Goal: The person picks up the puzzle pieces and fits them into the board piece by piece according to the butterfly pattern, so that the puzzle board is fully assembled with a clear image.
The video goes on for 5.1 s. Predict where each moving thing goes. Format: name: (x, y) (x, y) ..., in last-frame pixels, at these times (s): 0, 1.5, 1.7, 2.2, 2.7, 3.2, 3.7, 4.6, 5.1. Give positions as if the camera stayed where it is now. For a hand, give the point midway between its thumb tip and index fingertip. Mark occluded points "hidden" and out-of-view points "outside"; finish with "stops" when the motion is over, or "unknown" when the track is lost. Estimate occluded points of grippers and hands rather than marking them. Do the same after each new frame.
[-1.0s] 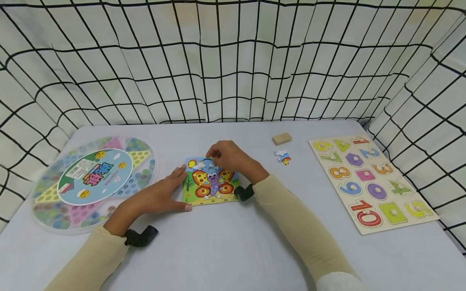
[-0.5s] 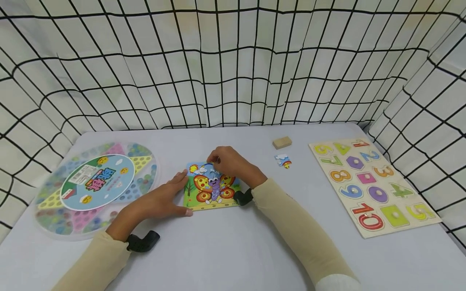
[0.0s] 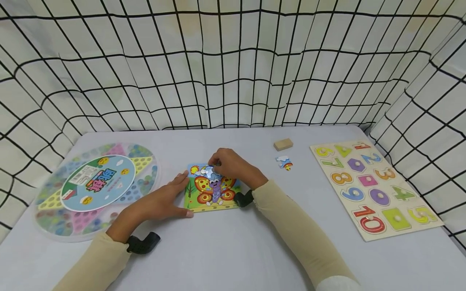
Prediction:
cloud and wing puzzle piece: (284, 163) (284, 163) (284, 163) (284, 162) (285, 162) (285, 161) (289, 165) (282, 164) (274, 162)
right hand: (202, 167) (202, 169) (207, 165) (241, 155) (261, 159) (272, 161) (276, 163) (270, 160) (262, 158)

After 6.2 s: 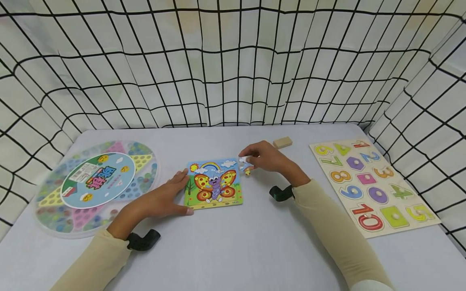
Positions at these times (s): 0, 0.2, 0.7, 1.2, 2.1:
cloud and wing puzzle piece: (246, 165) (238, 166) (228, 165) (227, 166) hidden
right hand: (234, 159) (227, 159) (218, 161) (215, 163) unknown

